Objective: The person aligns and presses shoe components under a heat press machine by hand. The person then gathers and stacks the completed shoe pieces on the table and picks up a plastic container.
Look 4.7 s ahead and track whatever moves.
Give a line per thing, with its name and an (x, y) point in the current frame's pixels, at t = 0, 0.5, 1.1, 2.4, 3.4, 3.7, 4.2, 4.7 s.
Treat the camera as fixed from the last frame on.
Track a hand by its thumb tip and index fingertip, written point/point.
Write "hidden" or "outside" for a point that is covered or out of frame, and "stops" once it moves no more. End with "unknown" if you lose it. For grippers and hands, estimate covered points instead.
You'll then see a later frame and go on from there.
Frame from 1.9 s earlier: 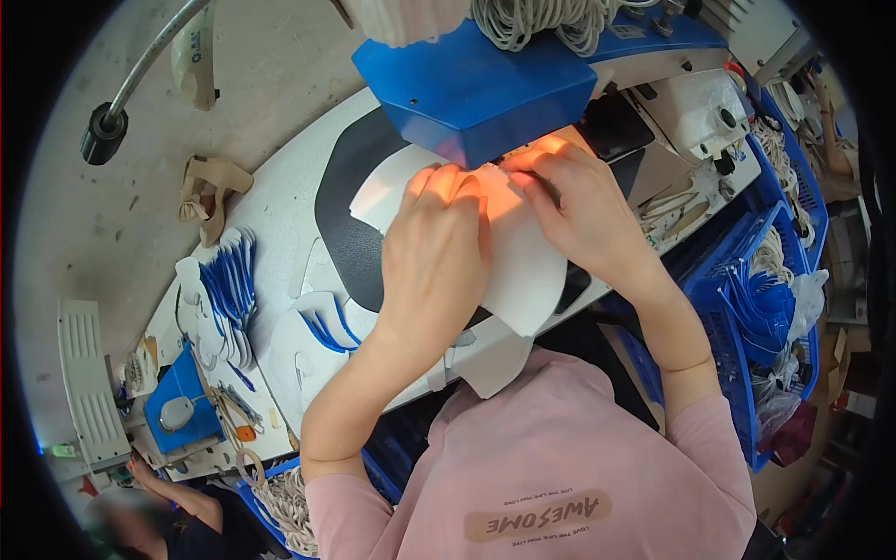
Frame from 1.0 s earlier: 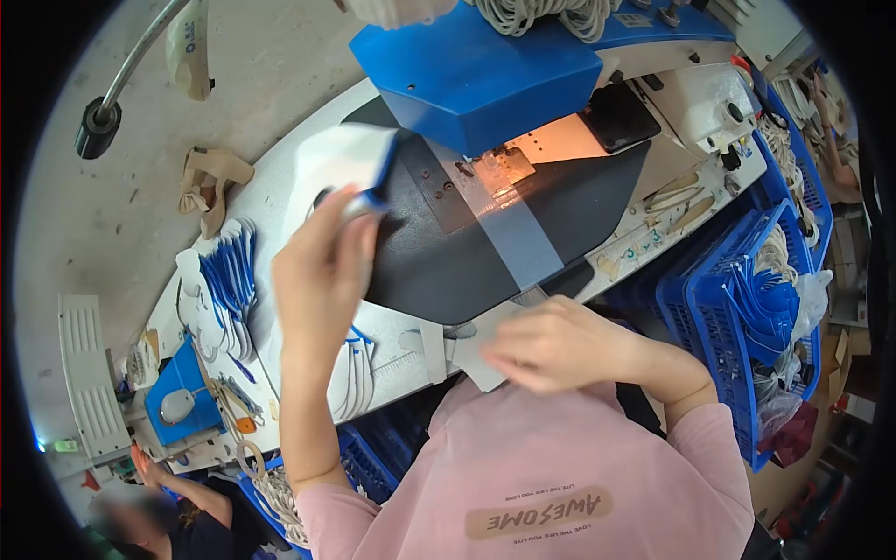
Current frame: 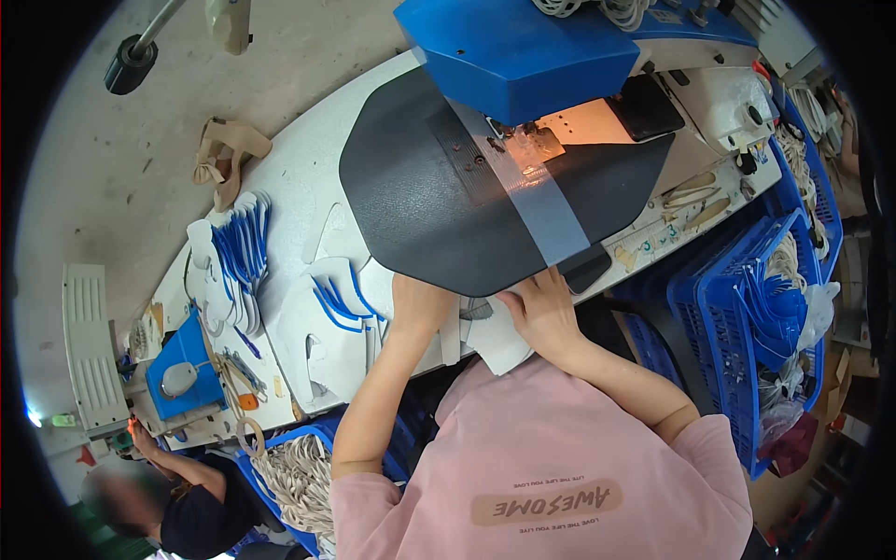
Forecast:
white and blue shoe upper piece: (483, 322) (511, 266) (566, 229) (490, 107) (320, 337) stops
white and blue shoe upper piece: hidden hidden hidden (501, 321) (501, 321) (481, 327) (484, 315) (534, 273)
left hand: (449, 267)/(450, 257) (460, 252)/(462, 225) (518, 205)/(525, 160) (496, 145)/(482, 125) (342, 329)/(329, 315) (443, 268)/(447, 255) (455, 319)/(456, 307) (515, 240)/(527, 196)
right hand: (503, 297)/(513, 276) (548, 277)/(544, 225) (557, 191)/(535, 147) (545, 163)/(532, 146) (505, 295)/(514, 274) (509, 298)/(512, 274) (512, 307)/(514, 285) (556, 195)/(558, 177)

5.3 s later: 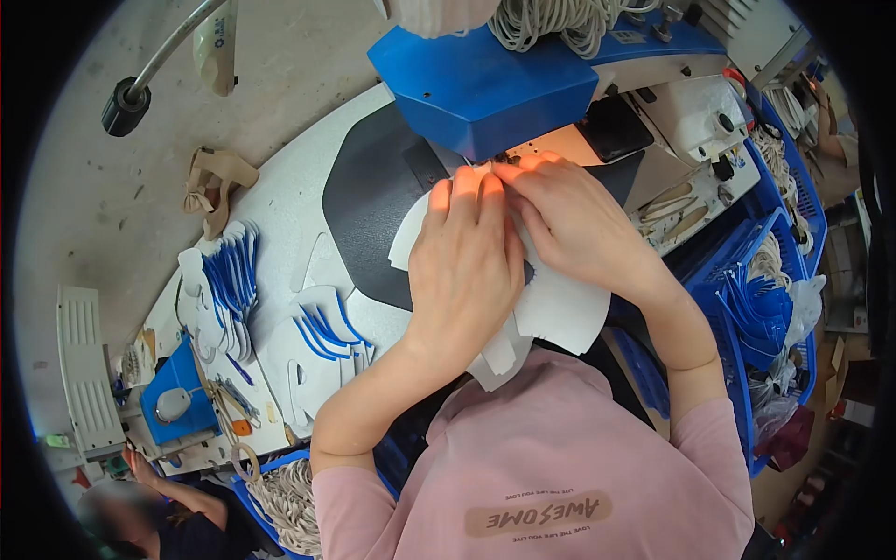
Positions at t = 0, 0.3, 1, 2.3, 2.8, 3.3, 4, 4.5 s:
white and blue shoe upper piece: (526, 269) (521, 259) (456, 213) (308, 375) stops
white and blue shoe upper piece: hidden hidden (476, 346) (476, 346) (464, 343) (481, 288) (519, 260) (479, 222)
left hand: (501, 224)/(496, 184) (498, 219)/(491, 186) (463, 193)/(459, 174) (367, 336)/(355, 320) (435, 299)/(437, 290) (440, 266)/(448, 228) (496, 220)/(492, 179) (476, 201)/(465, 193)
right hand: (523, 203)/(505, 177) (518, 190)/(504, 174) (521, 190)/(509, 173) (493, 316)/(497, 303) (492, 313)/(497, 297) (515, 264)/(516, 233) (518, 194)/(505, 171) (533, 173)/(529, 164)

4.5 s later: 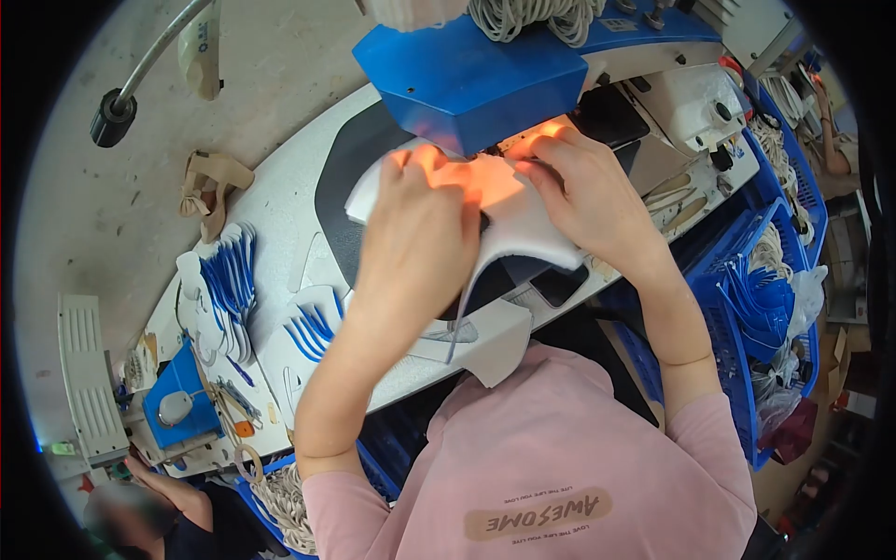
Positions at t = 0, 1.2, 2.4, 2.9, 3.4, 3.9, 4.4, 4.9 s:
white and blue shoe upper piece: (469, 217) (382, 215) (378, 225) (377, 226) (265, 326) (282, 358) (287, 356) (295, 341)
stack of blue-edged white shoe pieces: (319, 336) (319, 336) (319, 336) (319, 336) (319, 336) (319, 336) (319, 336) (304, 352)
left hand: (466, 197)/(456, 188) (362, 232)/(371, 193) (458, 272)/(458, 215) (462, 269)/(471, 210) (243, 371)/(222, 341) (316, 380)/(308, 348) (329, 379)/(315, 352) (345, 355)/(326, 326)
right hand: (525, 166)/(521, 157) (494, 226)/(478, 214) (491, 216)/(490, 204) (512, 211)/(494, 202) (724, 529)/outside unknown

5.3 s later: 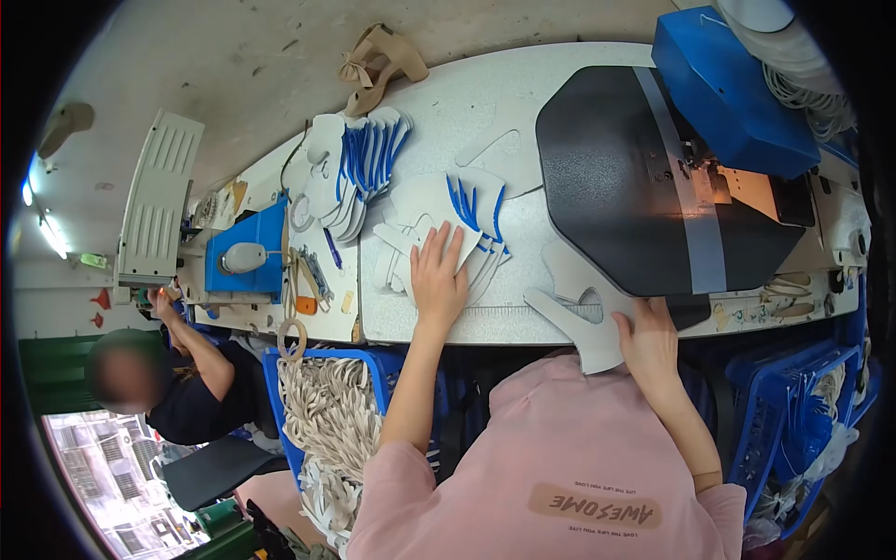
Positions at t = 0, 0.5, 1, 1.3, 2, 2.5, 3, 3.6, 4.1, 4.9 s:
white and blue shoe upper piece: (588, 305) (588, 305) (598, 319) (658, 323) (722, 263) (730, 242) (690, 160) (630, 108) (441, 236) (529, 237)
white and blue shoe upper piece: hidden hidden hidden hidden hidden (677, 326) (677, 326) (677, 326) (677, 326) (646, 343)
stack of blue-edged white shoe pieces: (456, 241) (487, 244) stops
left hand: (460, 262)/(460, 229) (551, 260)/(549, 235) (586, 290)/(590, 282) (639, 314)/(661, 301) (712, 237)/(713, 193) (714, 220)/(710, 194) (690, 187)/(684, 162) (634, 156)/(636, 124) (455, 253)/(453, 229) (597, 324)/(610, 318)
right hand: (621, 314)/(633, 285) (621, 315)/(639, 277) (626, 315)/(642, 283) (699, 320)/(703, 317) (730, 213)/(721, 182) (742, 197)/(735, 185) (725, 211)/(722, 193) (702, 328)/(695, 313) (628, 306)/(636, 297) (645, 339)/(653, 334)

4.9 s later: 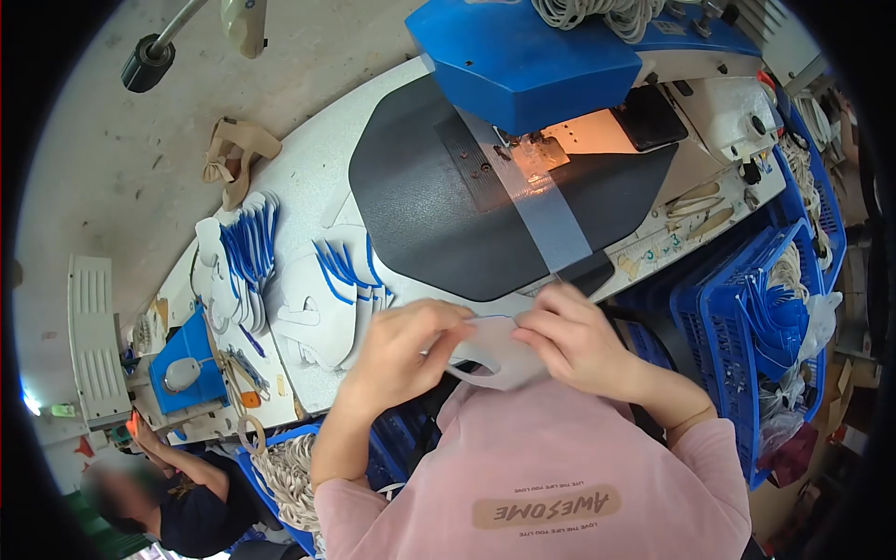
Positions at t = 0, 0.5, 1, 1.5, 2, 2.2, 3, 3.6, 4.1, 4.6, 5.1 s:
white and blue shoe upper piece: (493, 350) (549, 260) (556, 237) (510, 192) (455, 129) (424, 94) (241, 287) (311, 319) stops
white and blue shoe upper piece: hidden hidden hidden (490, 331) (490, 331) (490, 331) (490, 331) (479, 327) (519, 253) (554, 250) (530, 219)
left hand: (461, 342)/(467, 333) (538, 230)/(533, 183) (536, 206)/(526, 163) (500, 169)/(483, 160) (500, 162)/(480, 135) (494, 140)/(479, 117) (288, 307)/(266, 288) (448, 296)/(451, 280) (508, 224)/(505, 180) (539, 210)/(527, 171) (520, 203)/(511, 187)
right hand: (521, 335)/(526, 327) (559, 189)/(555, 180) (556, 171)/(541, 152) (570, 155)/(564, 145) (548, 178)/(533, 162) (550, 175)/(532, 158) (522, 315)/(516, 304) (507, 308)/(508, 286) (553, 212)/(544, 181) (557, 185)/(536, 150) (573, 156)/(564, 145)

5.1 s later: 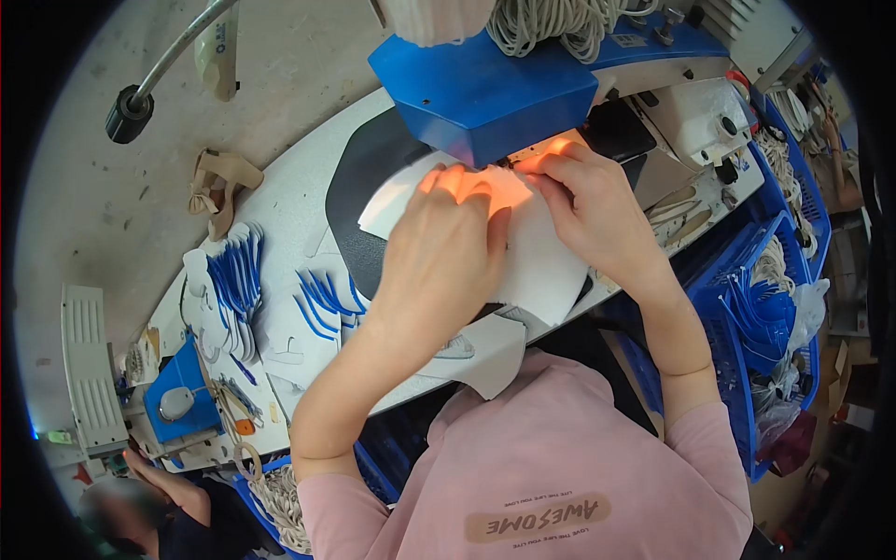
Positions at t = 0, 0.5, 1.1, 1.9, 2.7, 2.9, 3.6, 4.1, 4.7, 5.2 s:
white and blue shoe upper piece: (497, 245) (420, 176) (297, 195) (301, 341) stops
white and blue shoe upper piece: (483, 353) (483, 353) (483, 353) (460, 383) (518, 271) (520, 266) (495, 231) (426, 164) (372, 184) (242, 294)
left hand: (487, 231)/(478, 215) (468, 194)/(454, 161) (298, 219)/(285, 192) (442, 361)/(442, 342) (507, 227)/(492, 189) (506, 226)/(491, 192) (489, 216)/(467, 204) (472, 190)/(446, 161) (395, 223)/(385, 192) (247, 328)/(229, 307)
right hand: (536, 181)/(528, 169) (513, 201)/(501, 186) (484, 326)/(490, 310) (490, 364)/(482, 349) (536, 217)/(506, 182) (538, 213)/(507, 177) (542, 179)/(535, 168) (516, 210)/(501, 192) (494, 362)/(491, 353) (484, 333)/(490, 306)

